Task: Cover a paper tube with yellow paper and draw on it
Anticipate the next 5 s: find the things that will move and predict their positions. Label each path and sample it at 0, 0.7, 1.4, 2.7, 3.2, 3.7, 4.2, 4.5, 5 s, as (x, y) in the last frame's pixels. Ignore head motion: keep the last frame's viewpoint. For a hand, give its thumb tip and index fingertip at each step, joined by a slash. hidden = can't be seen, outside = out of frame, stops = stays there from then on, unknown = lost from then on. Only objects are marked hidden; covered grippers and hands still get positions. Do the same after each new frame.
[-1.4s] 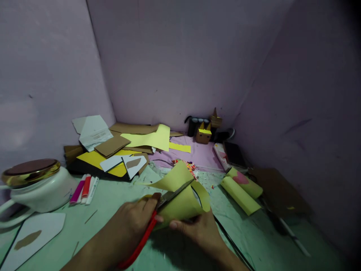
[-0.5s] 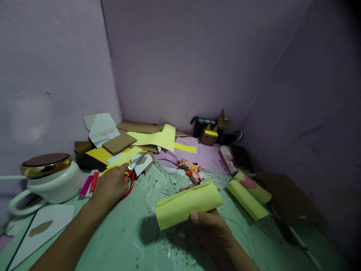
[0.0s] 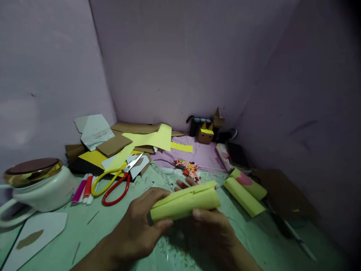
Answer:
paper tube wrapped in yellow paper: (185, 203) (186, 235) (194, 196) (219, 183) (218, 218) (219, 248) (203, 196) (235, 181) (236, 180)
scissors with red and yellow handles: (125, 171) (125, 171) (125, 171) (151, 191) (153, 193) (164, 206) (161, 200) (164, 199) (171, 203)
left hand: (165, 220)/(170, 199) (166, 204)/(173, 177) (183, 213)/(181, 195) (159, 194)/(158, 184) (162, 194)/(159, 185) (186, 244)/(177, 206) (187, 207)/(172, 193) (163, 202)/(169, 185) (156, 212)/(172, 191)
right hand: (200, 209)/(194, 182) (198, 217)/(180, 205) (204, 198)/(198, 184) (231, 177)/(228, 169) (214, 189)/(197, 191) (200, 209)/(176, 215) (201, 204)/(192, 191) (228, 183)/(226, 170) (232, 187)/(227, 169)

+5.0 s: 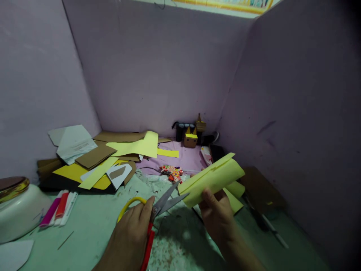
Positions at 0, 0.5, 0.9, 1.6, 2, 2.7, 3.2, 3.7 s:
paper tube wrapped in yellow paper: (212, 181) (210, 183) (211, 183) (209, 186) (205, 188) (199, 193) stops
left hand: (138, 223)/(154, 199) (138, 224)/(155, 200) (141, 222)/(154, 201) (143, 223)/(155, 203) (143, 227)/(155, 204) (143, 226)/(155, 203) (143, 227)/(155, 202) (146, 227)/(156, 202)
right hand: (206, 188)/(205, 171) (205, 192)/(202, 172) (206, 192)/(203, 171) (200, 199)/(196, 183) (198, 201)/(192, 187) (190, 207)/(185, 193) (187, 208)/(184, 196) (187, 209)/(184, 195)

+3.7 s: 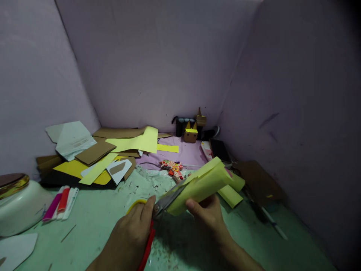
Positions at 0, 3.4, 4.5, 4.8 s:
paper tube wrapped in yellow paper: (197, 187) (180, 200) stops
right hand: (186, 203)/(183, 190) (163, 222)/(170, 201) (160, 226)/(166, 209) (157, 231)/(162, 212)

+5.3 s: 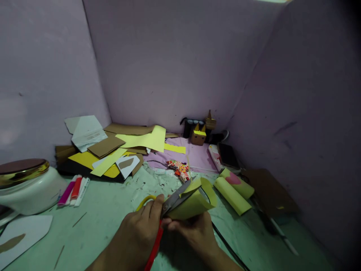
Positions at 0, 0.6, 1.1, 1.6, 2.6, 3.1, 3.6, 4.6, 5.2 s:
paper tube wrapped in yellow paper: (192, 201) (190, 201) (187, 203) (185, 203) (179, 205) (168, 215) (168, 229) (169, 228) (183, 216)
scissors with red and yellow handles: (164, 210) (164, 209) (164, 207) (163, 207) (127, 181) stops
left hand: (161, 214)/(165, 196) (161, 215)/(164, 199) (163, 214)/(165, 199) (163, 215)/(165, 202) (132, 182)/(130, 179) (156, 199)/(151, 210) (144, 187)/(142, 197) (166, 199)/(155, 179) (162, 197)/(158, 177)
right hand: (166, 227)/(170, 210) (163, 230)/(169, 213) (159, 237)/(165, 219) (160, 232)/(165, 216) (180, 213)/(169, 197) (165, 228)/(160, 199) (169, 240)/(156, 223) (167, 234)/(156, 221) (184, 199)/(169, 200)

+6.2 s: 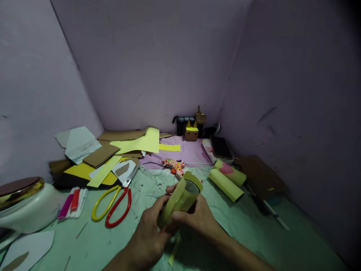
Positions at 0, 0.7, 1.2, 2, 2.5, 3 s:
paper tube wrapped in yellow paper: (180, 200) (186, 202) (186, 204) (183, 212) stops
scissors with red and yellow handles: (124, 186) (125, 185) (120, 183) (138, 219) (134, 223) (131, 223)
left hand: (179, 223)/(177, 197) (116, 200)/(121, 192) (129, 183)/(125, 180) (116, 223)/(141, 203) (115, 220)/(136, 209) (111, 222)/(134, 212)
right hand: (173, 219)/(170, 193) (173, 211)/(175, 200) (175, 211)/(176, 197) (179, 241)/(167, 212) (181, 251)/(167, 224) (178, 246)/(168, 216)

